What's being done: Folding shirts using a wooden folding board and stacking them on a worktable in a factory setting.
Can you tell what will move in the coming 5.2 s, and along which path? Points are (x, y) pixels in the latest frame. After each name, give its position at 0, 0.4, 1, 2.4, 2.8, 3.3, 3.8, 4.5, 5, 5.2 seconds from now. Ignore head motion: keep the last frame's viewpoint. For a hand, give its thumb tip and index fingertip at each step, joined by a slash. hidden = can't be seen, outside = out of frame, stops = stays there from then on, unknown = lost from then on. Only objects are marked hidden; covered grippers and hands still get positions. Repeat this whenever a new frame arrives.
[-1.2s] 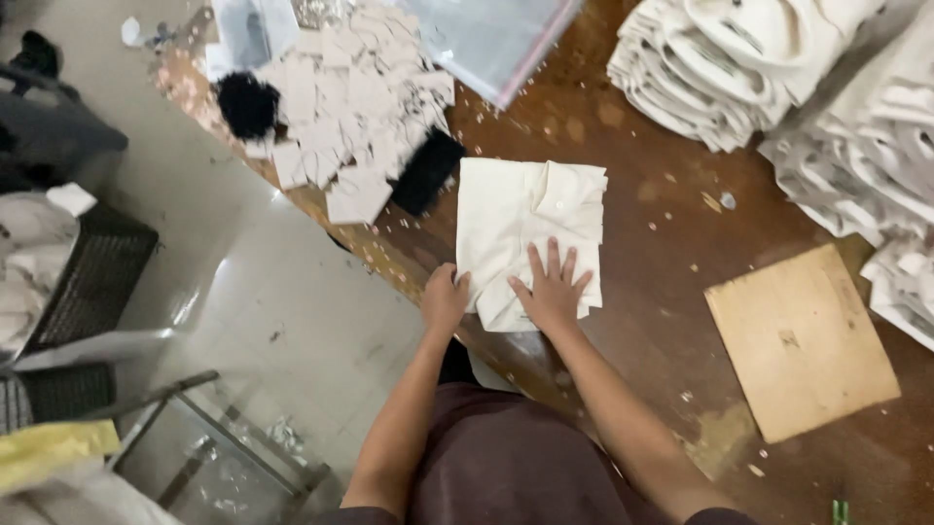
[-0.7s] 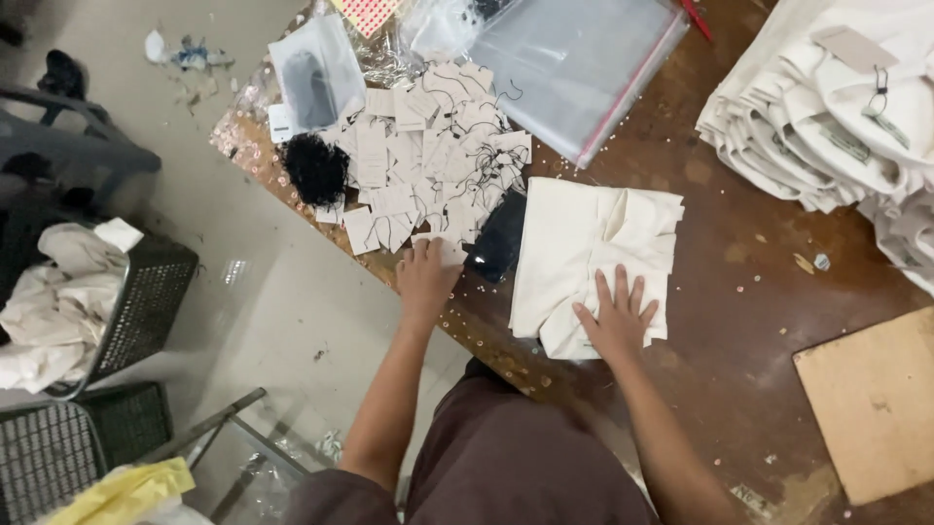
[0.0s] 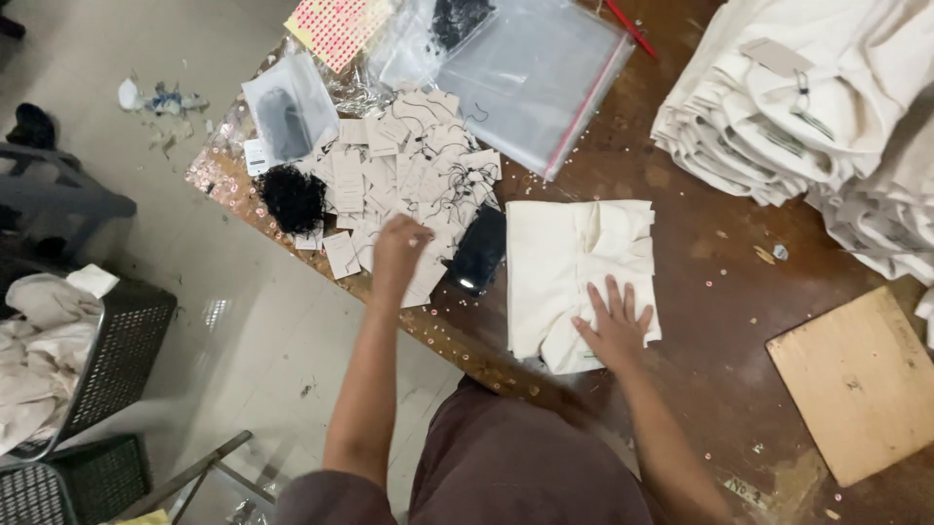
folded cream shirt: (581, 284) (607, 297) (603, 283) (628, 337) (627, 331) (628, 330) (617, 329) (618, 325) (659, 349) (923, 334)
beige hang tag with black string: (529, 354) (600, 414) hidden (648, 445) (645, 455) (643, 450) (634, 440) (617, 372) (670, 385) (926, 395)
left hand: (431, 241)/(435, 237) (610, 377)/(616, 373) (609, 369)/(614, 356) (652, 388)/(637, 350) (653, 404)/(652, 369) (655, 423)/(676, 394) (660, 417)/(668, 393) (586, 379)/(571, 354) (679, 381)/(654, 336) outside/(910, 301)
right hand: (572, 316)/(588, 284) (606, 384)/(618, 356) (677, 412)/(676, 399) (653, 430)/(651, 420) (651, 433)/(647, 424) (650, 412)/(645, 401) (642, 407)/(641, 401) (645, 357)/(661, 330) (702, 338)/(696, 331) outside

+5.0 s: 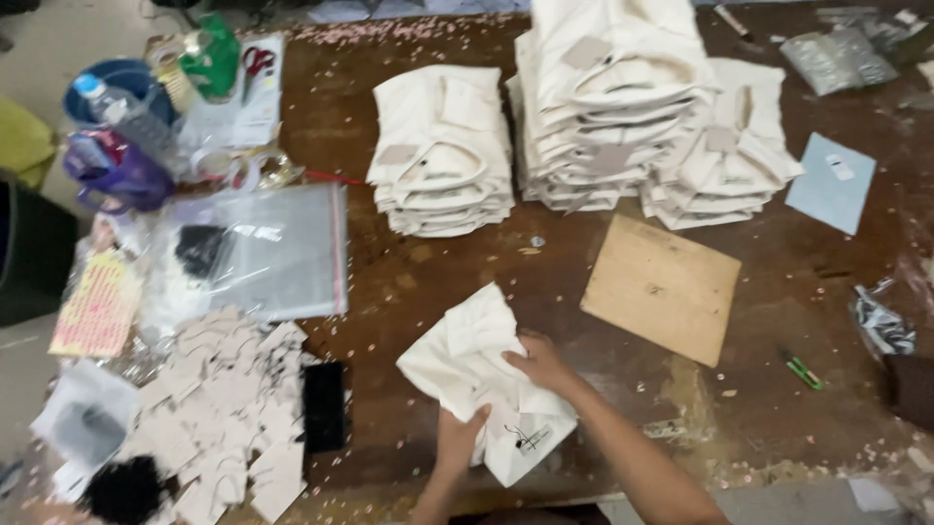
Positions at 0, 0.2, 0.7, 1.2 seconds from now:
folded cream shirt: (486, 382) (572, 259) (640, 20) (644, 24)
beige hang tag with black string: (501, 407) (572, 306) (625, 24) (628, 30)
left hand: (490, 402)/(463, 379) (556, 290)/(523, 256) (629, 22)/(576, 14) (605, 43)/(570, 45)
right hand: (507, 349)/(505, 346) (605, 224)/(607, 214) (671, 21)/outside (718, 6)/(716, 3)

